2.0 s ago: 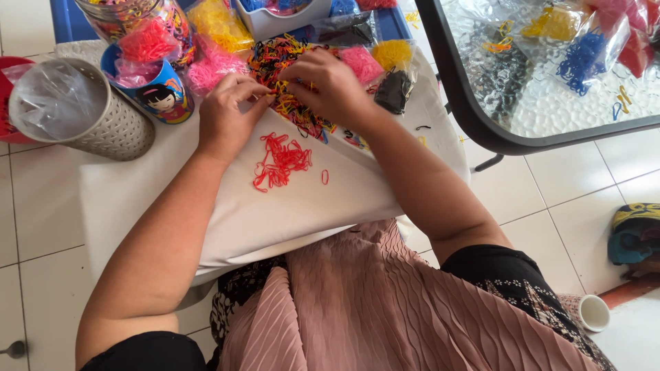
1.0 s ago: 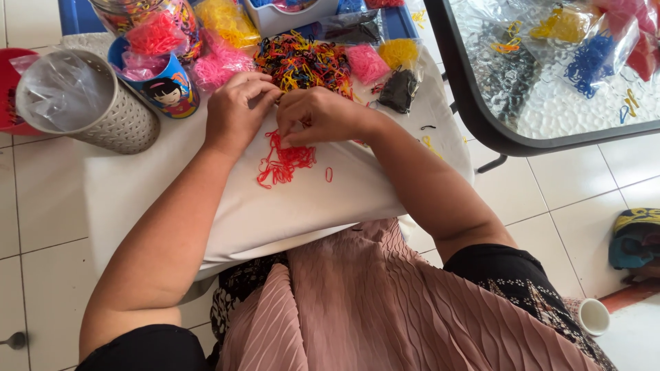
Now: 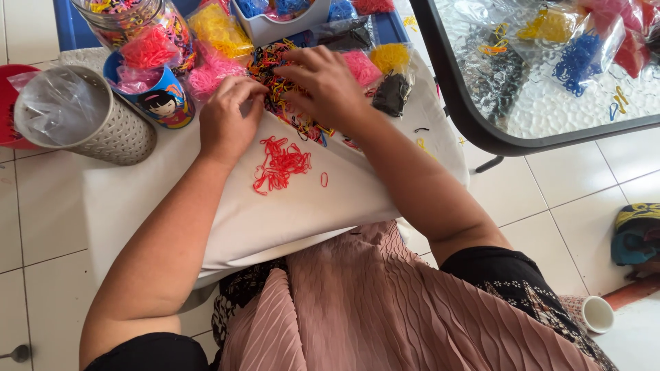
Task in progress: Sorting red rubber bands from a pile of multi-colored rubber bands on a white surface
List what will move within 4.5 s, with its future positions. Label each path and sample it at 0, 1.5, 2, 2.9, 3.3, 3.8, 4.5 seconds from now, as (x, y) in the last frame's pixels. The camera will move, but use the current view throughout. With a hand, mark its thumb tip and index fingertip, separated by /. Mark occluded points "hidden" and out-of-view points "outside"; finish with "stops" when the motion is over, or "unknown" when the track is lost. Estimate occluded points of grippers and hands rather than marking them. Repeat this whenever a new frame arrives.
pile of multi-colored rubber bands: (291, 93) (299, 93) (297, 105) (312, 99) (318, 98) (313, 89) (313, 89)
left hand: (259, 96)/(266, 89) (252, 95)/(261, 86) (249, 96)/(259, 84) (265, 102)/(266, 100) (269, 104)/(267, 103) (264, 101)/(267, 98) (271, 127)/(263, 122)
right hand: (283, 94)/(276, 68) (295, 60)/(298, 60) (282, 84)/(273, 66) (315, 64)/(302, 46) (336, 112)/(324, 76) (321, 62)/(299, 65) (287, 138)/(291, 137)

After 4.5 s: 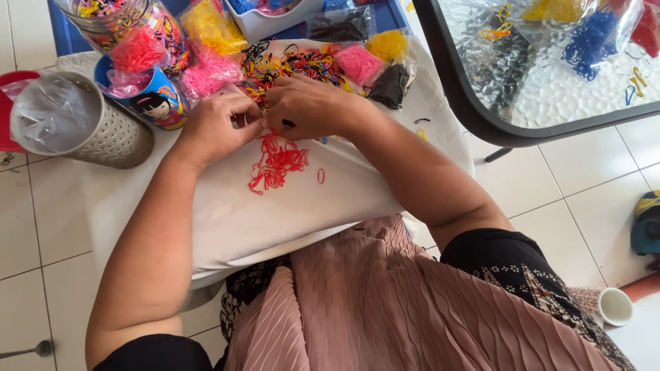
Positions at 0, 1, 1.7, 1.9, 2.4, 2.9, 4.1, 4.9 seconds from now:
pile of multi-colored rubber bands: (294, 72) (297, 97) (294, 92) (303, 98) (307, 95) (303, 107) stops
pile of red rubber bands: (277, 163) (270, 179) (264, 174) (254, 171) stops
left hand: (265, 124)/(257, 120) (282, 155)/(276, 156) (260, 146)/(263, 137) (255, 137)/(250, 136) (292, 134)/(289, 121) (263, 103)/(270, 96) (273, 85)/(271, 84) (266, 74)/(263, 69)
right hand: (283, 135)/(287, 133) (298, 97)/(294, 92) (287, 120)/(285, 115) (300, 78)/(296, 71) (328, 106)/(304, 63) (309, 50)/(308, 49) (291, 72)/(288, 70) (284, 59)/(272, 62)

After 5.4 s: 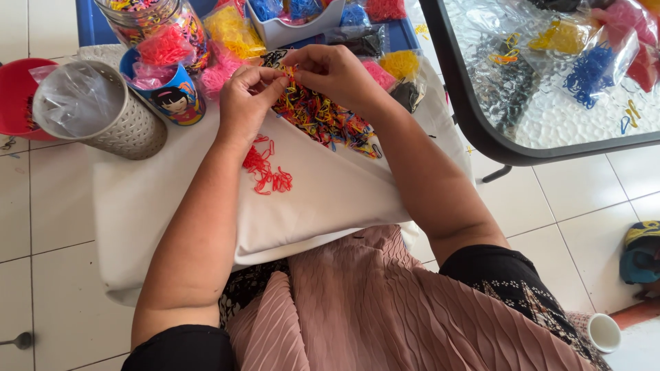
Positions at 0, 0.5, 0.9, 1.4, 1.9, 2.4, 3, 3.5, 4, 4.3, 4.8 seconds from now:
pile of multi-colored rubber bands: (320, 113) (320, 113) (320, 113) (320, 113) (320, 113) (320, 113) (320, 113) (315, 104) (321, 106) (324, 108) (331, 106)
red rubber band: (289, 73) (292, 71) (292, 72) (288, 80) (284, 87) (270, 153) hidden hidden hidden hidden hidden
left hand: (287, 80)/(283, 75) (286, 79)/(283, 77) (287, 80)/(285, 76) (285, 78)/(285, 78) (253, 56)/(284, 75) (244, 54)/(277, 70) (288, 77)/(289, 67) (261, 63)/(268, 57) (277, 88)/(280, 80) (297, 97)/(294, 91) (297, 94)/(297, 89)
right hand: (293, 74)/(284, 66) (301, 67)/(299, 67) (297, 74)/(292, 61) (289, 86)/(278, 72) (288, 86)/(286, 86) (271, 152)/(269, 152) (316, 85)/(293, 69) (288, 118)/(269, 103) (318, 57)/(315, 51) (333, 75)/(327, 81) (321, 92)/(312, 64)

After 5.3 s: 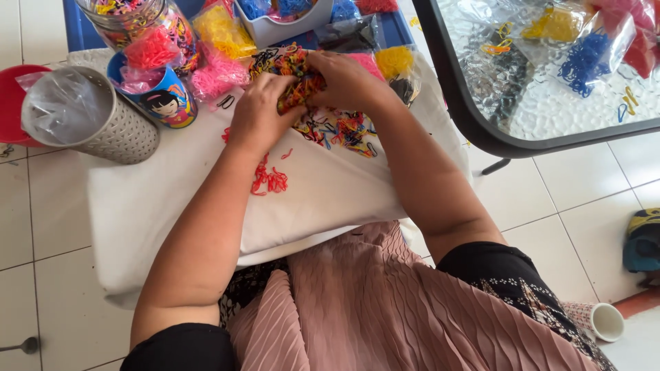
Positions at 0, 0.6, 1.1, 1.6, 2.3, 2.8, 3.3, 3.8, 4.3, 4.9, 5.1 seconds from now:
red rubber band: hidden hidden hidden hidden (274, 76) (289, 88) (288, 84) (286, 82) (277, 132) hidden hidden
left hand: (301, 108)/(293, 77) (270, 77)/(282, 68) (281, 88)/(284, 84) (289, 88)/(285, 82) (276, 79)/(271, 78) (289, 89)/(284, 86) (287, 88)/(282, 86) (290, 87)/(276, 70) (261, 70)/(267, 67) (271, 77)/(273, 72) (288, 90)/(283, 82)
right hand: (311, 102)/(310, 71) (334, 58)/(318, 58) (301, 88)/(302, 83) (296, 76)/(302, 76) (303, 113)/(299, 100) (298, 90)/(299, 88) (292, 89)/(290, 81) (288, 82)/(288, 82) (284, 127)/(280, 133) (291, 85)/(292, 85) (290, 78)/(296, 76)

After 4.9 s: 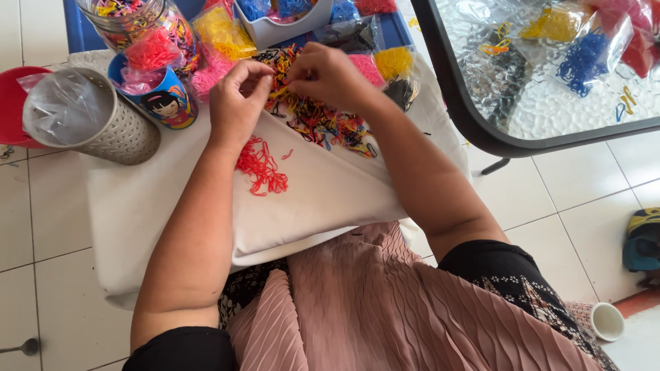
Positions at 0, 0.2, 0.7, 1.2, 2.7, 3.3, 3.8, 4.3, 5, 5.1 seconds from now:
red rubber band: hidden (289, 83) (285, 81) (283, 80) (283, 79) (271, 68) (274, 75) (279, 79) (286, 84) (288, 85)
left hand: (270, 78)/(273, 72) (287, 90)/(283, 82) (286, 88)/(280, 86) (285, 86)/(279, 83) (282, 83)/(280, 80) (270, 75)/(267, 73) (273, 79)/(271, 75) (277, 83)/(276, 78) (284, 89)/(283, 83) (286, 89)/(284, 84)
right hand: (291, 85)/(292, 86) (290, 78)/(295, 76) (286, 79)/(281, 71) (290, 78)/(286, 74) (294, 68)/(293, 67) (282, 76)/(274, 58) (295, 76)/(292, 71) (304, 75)/(299, 77) (307, 89)/(305, 86) (306, 88)/(304, 86)

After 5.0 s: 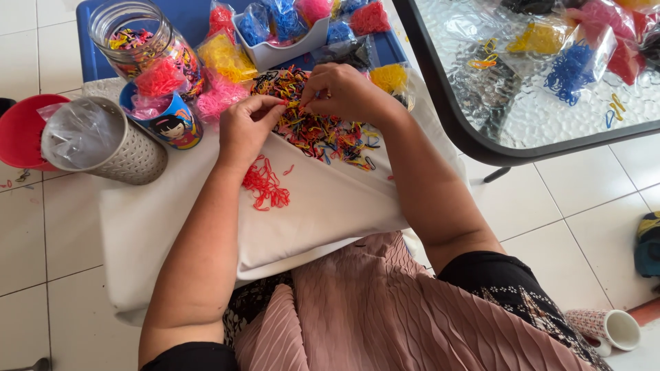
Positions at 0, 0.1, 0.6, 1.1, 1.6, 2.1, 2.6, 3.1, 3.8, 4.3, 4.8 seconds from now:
red rubber band: (286, 103) (288, 104) (292, 104) (286, 102) (287, 96) (281, 161) (277, 165) stops
right hand: (305, 108)/(303, 105) (304, 107)/(302, 105) (300, 106)/(298, 104) (298, 107)/(288, 87) (289, 102)/(290, 98) (286, 160)/(279, 161) (311, 137)/(291, 80) (302, 92)/(297, 75) (309, 90)/(303, 88) (301, 107)/(300, 106) (277, 106)/(278, 95)

